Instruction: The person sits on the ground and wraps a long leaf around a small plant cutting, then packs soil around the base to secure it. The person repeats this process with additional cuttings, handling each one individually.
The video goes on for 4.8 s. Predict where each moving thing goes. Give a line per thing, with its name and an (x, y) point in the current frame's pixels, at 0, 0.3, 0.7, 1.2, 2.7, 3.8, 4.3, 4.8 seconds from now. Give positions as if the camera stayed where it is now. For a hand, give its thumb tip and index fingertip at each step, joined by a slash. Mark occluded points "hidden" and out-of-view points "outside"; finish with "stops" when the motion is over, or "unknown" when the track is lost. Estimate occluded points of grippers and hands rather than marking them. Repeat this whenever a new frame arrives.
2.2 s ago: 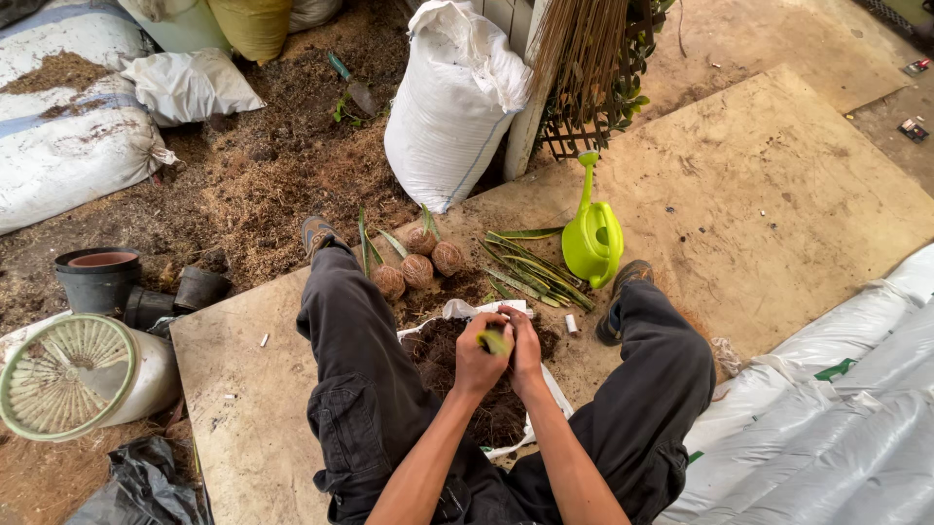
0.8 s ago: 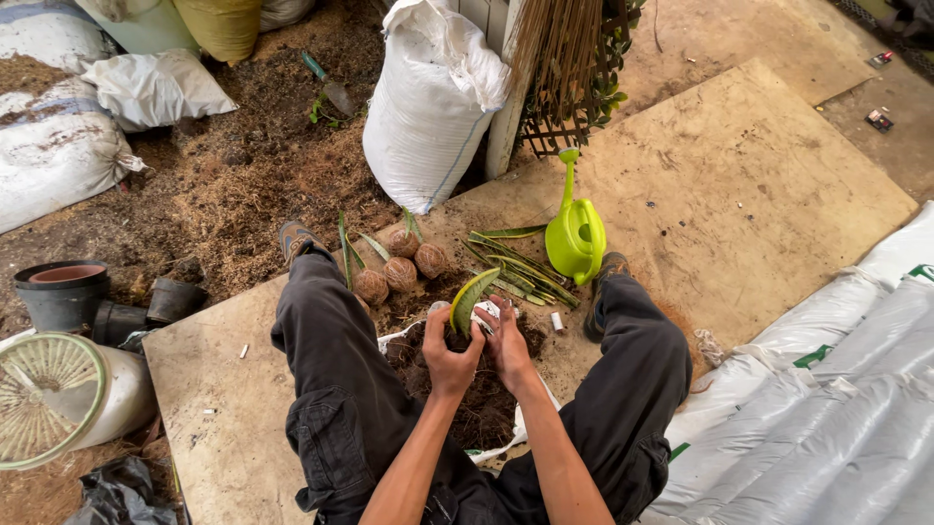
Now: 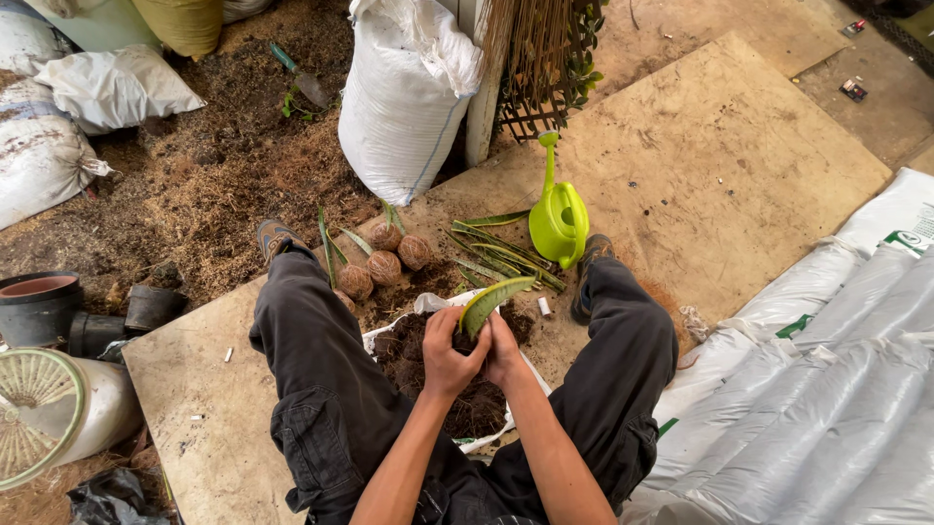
right hand: (490, 309)/(468, 315) (485, 315)/(475, 319) (489, 309)/(480, 296) (491, 317)/(475, 317) (490, 320)/(474, 322) (484, 314)/(464, 319) (485, 321)/(468, 322) (483, 311)/(457, 327)

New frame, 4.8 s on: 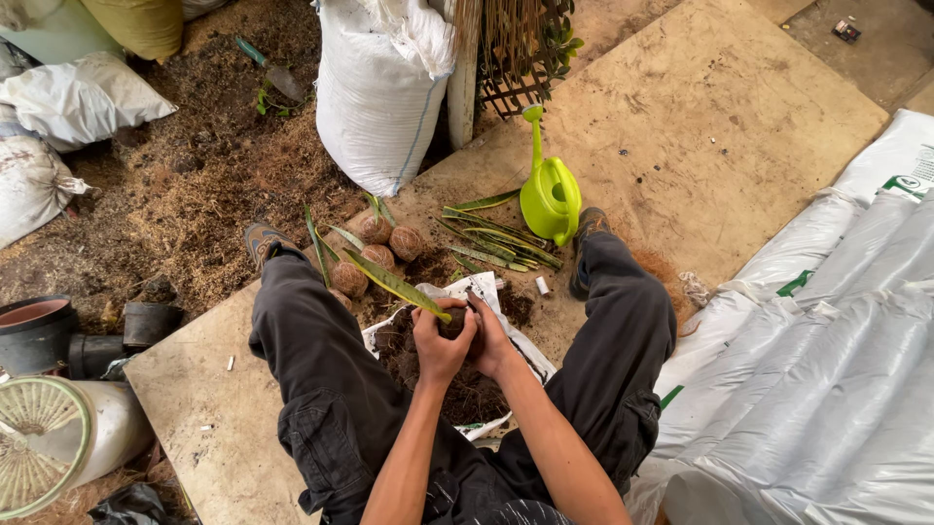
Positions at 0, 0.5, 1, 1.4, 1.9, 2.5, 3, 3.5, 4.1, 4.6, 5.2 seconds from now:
snake plant cutting with dark soil ball: (451, 321) (451, 316) (453, 321) (451, 321) (463, 325) (465, 323) (460, 331) (437, 315) (456, 325) (460, 331) (409, 336)
left hand: (471, 316)/(460, 306) (478, 312)/(450, 303) (474, 316)/(462, 304) (474, 316)/(460, 304) (476, 312)/(468, 310) (485, 320)/(464, 309) (472, 323)/(459, 317) (457, 305)/(439, 301) (470, 315)/(459, 315) (468, 316)/(459, 311) (415, 316)/(418, 323)
right hand: (473, 296)/(448, 315) (474, 302)/(456, 308) (477, 295)/(459, 305) (474, 294)/(457, 306) (475, 304)/(459, 309) (482, 303)/(464, 307) (473, 306)/(462, 315) (476, 294)/(453, 303) (474, 309)/(457, 313) (475, 308)/(462, 312) (482, 322)/(476, 334)

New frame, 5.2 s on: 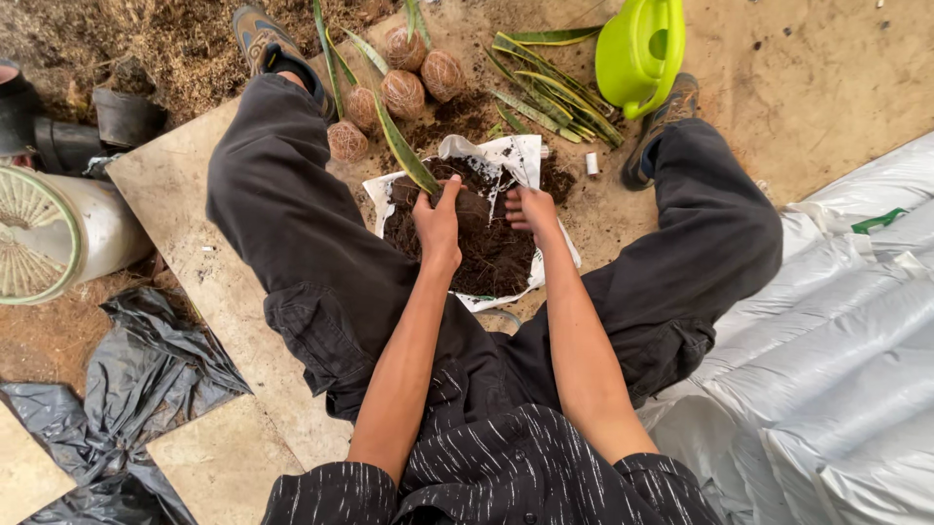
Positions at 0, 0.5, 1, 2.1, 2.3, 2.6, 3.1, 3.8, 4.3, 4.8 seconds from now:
right hand: (520, 189)/(509, 199) (503, 210)/(510, 188) (468, 207)/(458, 174) (477, 215)/(478, 193) (473, 243)/(468, 202) (471, 241)/(475, 225) (488, 215)/(489, 220) (467, 265)/(478, 224) (474, 224)/(473, 225) (492, 195)/(503, 192)

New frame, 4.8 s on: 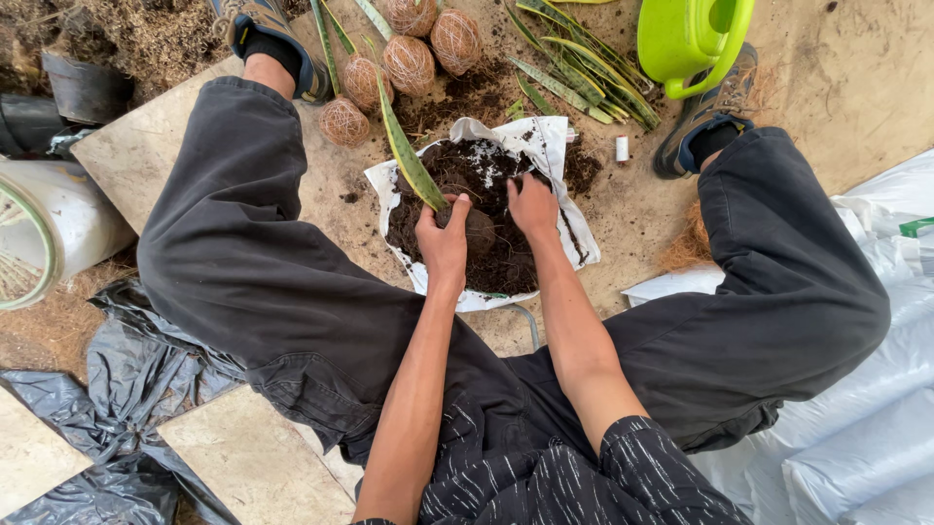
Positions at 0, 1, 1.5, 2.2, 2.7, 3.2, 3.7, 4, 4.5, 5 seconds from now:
snake plant cutting with dark soil ball: (452, 217) (452, 213) (465, 219) (491, 233) (503, 254) (513, 268) (513, 259) (519, 278) (531, 273) (532, 263)
left hand: (464, 196)/(461, 201) (462, 194)/(460, 197) (452, 196)/(466, 191) (501, 258)/(486, 235) (533, 289)/(500, 260) (550, 293)/(538, 267) (553, 290)/(537, 273) (558, 311)/(553, 301) (559, 313)/(555, 282) (560, 296)/(550, 273)
right hand: (511, 184)/(524, 178) (493, 206)/(487, 208) (505, 203)/(492, 211) (541, 219)/(510, 222) (531, 219)/(502, 216) (542, 222)/(516, 224) (551, 211)/(524, 217) (542, 213)/(528, 213) (554, 205)/(528, 213) (544, 207)/(530, 208)

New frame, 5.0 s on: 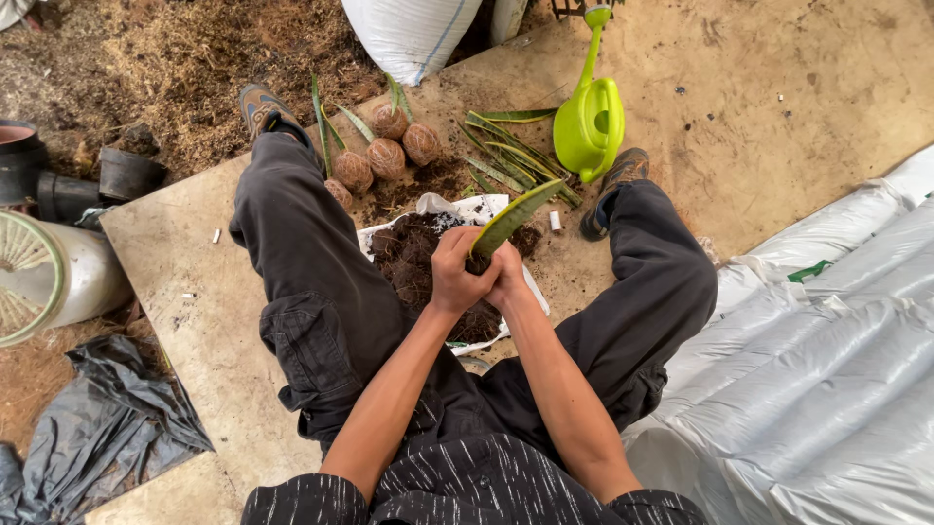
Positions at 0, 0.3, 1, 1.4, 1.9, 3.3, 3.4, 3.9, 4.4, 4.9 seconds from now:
snake plant cutting with dark soil ball: (479, 257) (473, 257) (474, 256) (469, 252) (482, 250) (499, 234) (485, 245) (472, 252) (482, 260) (459, 258)
left hand: (496, 254)/(486, 232) (494, 255)/(486, 231) (494, 255)/(484, 233) (492, 252)/(486, 228) (505, 248)/(495, 226) (499, 273)/(473, 206) (509, 271)/(478, 219) (488, 258)/(472, 236) (502, 269)/(486, 255) (475, 252)/(464, 251)
right hand: (488, 232)/(478, 234) (491, 228)/(475, 234) (493, 226)/(477, 228) (488, 230)/(474, 232) (494, 227)/(480, 229) (528, 223)/(504, 214) (504, 218)/(483, 220) (492, 228)/(479, 229) (492, 232)/(480, 243) (485, 234)/(460, 241)

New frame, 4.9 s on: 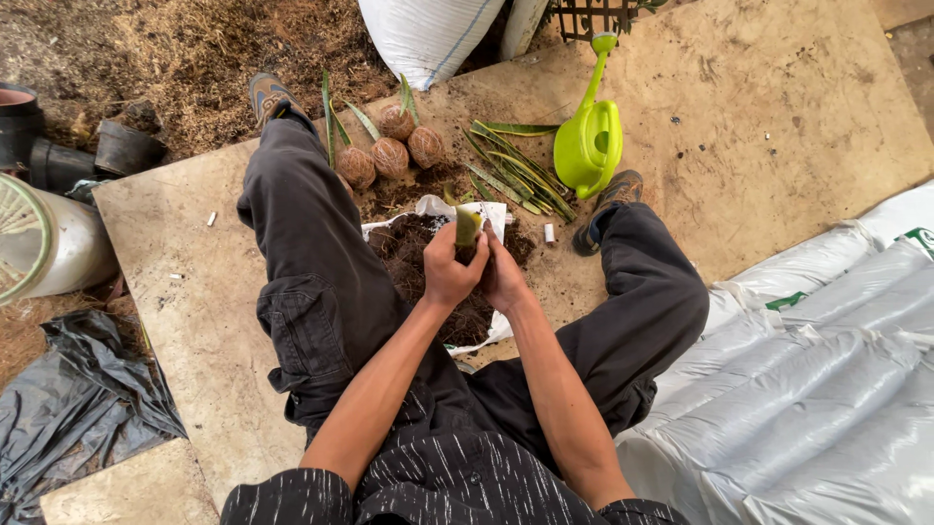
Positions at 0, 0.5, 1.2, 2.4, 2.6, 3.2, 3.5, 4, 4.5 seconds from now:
snake plant cutting with dark soil ball: (466, 248) (440, 239) (462, 244) (474, 247) (470, 251) (467, 257) (479, 265) stops
left hand: (484, 240)/(474, 238) (463, 227)/(453, 224) (492, 239)/(484, 234) (508, 245)/(495, 225) (496, 238)/(489, 234) (493, 246)/(488, 239) (499, 254)/(494, 245) (512, 260)/(500, 238) (506, 273)/(503, 241)
right hand: (492, 230)/(466, 235) (475, 231)/(457, 237) (500, 234)/(473, 236) (498, 230)/(483, 226) (496, 233)/(481, 231) (495, 231)/(476, 245) (509, 234)/(499, 241) (501, 230)/(490, 231) (497, 238)/(476, 245)

